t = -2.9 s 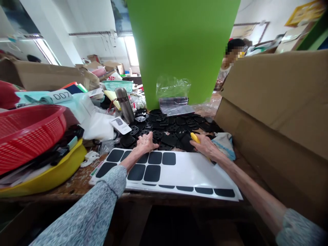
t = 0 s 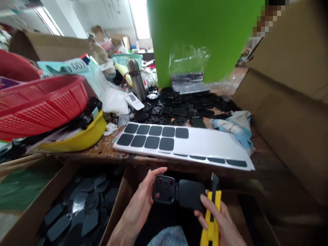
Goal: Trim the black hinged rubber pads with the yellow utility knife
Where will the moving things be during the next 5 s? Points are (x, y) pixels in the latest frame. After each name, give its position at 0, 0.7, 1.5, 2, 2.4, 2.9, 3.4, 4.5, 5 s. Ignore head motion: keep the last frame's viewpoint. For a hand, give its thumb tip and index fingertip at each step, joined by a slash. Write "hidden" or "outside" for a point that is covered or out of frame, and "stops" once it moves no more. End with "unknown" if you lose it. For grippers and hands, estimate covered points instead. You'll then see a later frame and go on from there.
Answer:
yellow utility knife: (212, 215) (217, 125) (211, 127) (189, 149) (204, 165) (224, 186) (213, 198) (202, 195) (177, 200)
black hinged rubber pad: (178, 192) (192, 116) (186, 121) stops
black hinged rubber pad: hidden hidden (169, 104) (179, 134) (183, 155) (182, 173) (179, 177) (155, 180) (163, 189)
left hand: (152, 170)/(165, 168) (158, 112)/(159, 105) (169, 113)/(167, 100) (177, 125)/(179, 122) (170, 153)/(183, 157) (168, 170)/(177, 175) (153, 177)/(164, 159) (159, 173)/(165, 169) (165, 180)/(168, 177)
right hand: (204, 195)/(204, 189) (205, 113)/(211, 115) (197, 114)/(195, 118) (192, 149)/(185, 134) unknown

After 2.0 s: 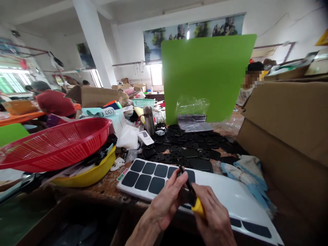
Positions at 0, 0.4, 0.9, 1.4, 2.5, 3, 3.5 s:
yellow utility knife: (196, 205) (214, 230) outside outside outside outside outside
black hinged rubber pad: (186, 183) (191, 212) (191, 240) outside (159, 245) outside outside
left hand: (184, 174)/(185, 169) (176, 207)/(191, 215) (174, 232)/(185, 242) (157, 241)/(170, 213) (164, 235)/(171, 230) outside/(174, 242) outside

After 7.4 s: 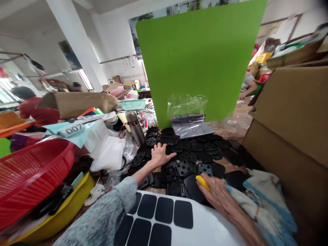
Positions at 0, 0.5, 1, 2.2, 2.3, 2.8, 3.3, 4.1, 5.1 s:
yellow utility knife: (202, 182) (204, 185) (207, 190) hidden hidden hidden hidden hidden outside
black hinged rubber pad: hidden (166, 161) (167, 194) outside outside outside outside outside outside
left hand: (175, 154)/(167, 147) (170, 152)/(167, 152) (151, 180)/(177, 187) outside outside outside outside outside outside

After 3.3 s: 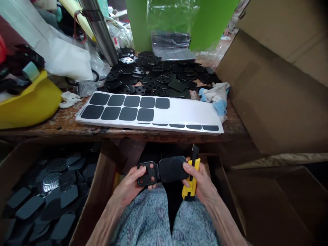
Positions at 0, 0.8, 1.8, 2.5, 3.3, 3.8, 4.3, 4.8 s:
yellow utility knife: (191, 176) (183, 181) (162, 175) (181, 165) (185, 165) (214, 94) (269, 113) (176, 164)
blue and white work glove: (216, 100) (216, 100) (216, 100) (216, 100) (216, 100) (208, 97) (236, 114) (174, 157)
black hinged rubber pad: (160, 172) (154, 162) (150, 166) (146, 169) (157, 169) (159, 157) (159, 156) (161, 174)
left hand: (147, 168)/(154, 169) (141, 157)/(145, 145) (149, 163)/(155, 154) (144, 163)/(148, 155) unknown
right hand: (184, 164)/(184, 164) (179, 164)/(178, 165) (167, 173)/(161, 171) (172, 161)/(170, 162) (176, 168)/(174, 166) (211, 96)/(213, 96) (251, 114)/(252, 98) (179, 163)/(169, 157)

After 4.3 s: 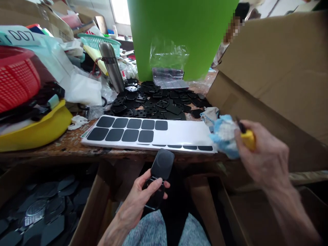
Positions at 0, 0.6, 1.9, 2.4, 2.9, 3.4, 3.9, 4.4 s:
yellow utility knife: (247, 137) (175, 186) hidden hidden (191, 127) (171, 180) (181, 199) (191, 192)
blue and white work glove: (225, 135) (173, 178) (211, 120) stops
black hinged rubber pad: (158, 178) (160, 198) (151, 117) (157, 117) stops
black hinged rubber pad: hidden hidden hidden (127, 104) (123, 101) (158, 178) (159, 187) (160, 188)
left hand: (163, 179)/(166, 175) (170, 197)/(170, 194) (157, 109)/(154, 112) (125, 105)/(121, 102) (115, 94)/(117, 96) (164, 183)/(158, 156) (154, 186)/(160, 177) (151, 189)/(156, 189)
right hand: (235, 138)/(233, 125) (178, 185)/(169, 178) unknown

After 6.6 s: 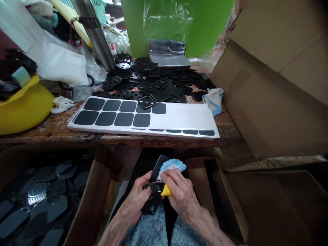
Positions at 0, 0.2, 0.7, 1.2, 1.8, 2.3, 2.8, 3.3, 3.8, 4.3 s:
yellow utility knife: (165, 190) (167, 176) (166, 169) (241, 109) (179, 166) (175, 182) (190, 155) (194, 103) (196, 112) (159, 176)
blue and white work glove: (173, 167) (170, 163) (169, 163) (204, 139) (217, 102) stops
black hinged rubber pad: (156, 184) (155, 187) (153, 188) (150, 173) (151, 177) (152, 168) (162, 138) (178, 89) (170, 86) (170, 86)
black hinged rubber pad: hidden hidden hidden hidden (110, 83) (110, 83) (110, 83) (112, 79) (126, 77) (148, 158)
left hand: (164, 181)/(165, 174) (161, 182)/(164, 177) (161, 181)/(164, 178) (154, 170)/(155, 168) (150, 174)/(159, 167) (125, 168)/(137, 156) (108, 132)/(123, 129) (112, 79)/(109, 75) (130, 87)/(125, 68) (139, 152)/(149, 150)
right hand: (173, 178)/(163, 169) (170, 175)/(161, 168) (166, 175)/(158, 167) (231, 103)/(228, 102) (166, 158)/(165, 153) (168, 164)/(169, 164) (183, 139)/(185, 139) (186, 87)/(191, 91) (182, 91)/(180, 96) (164, 176)/(153, 160)

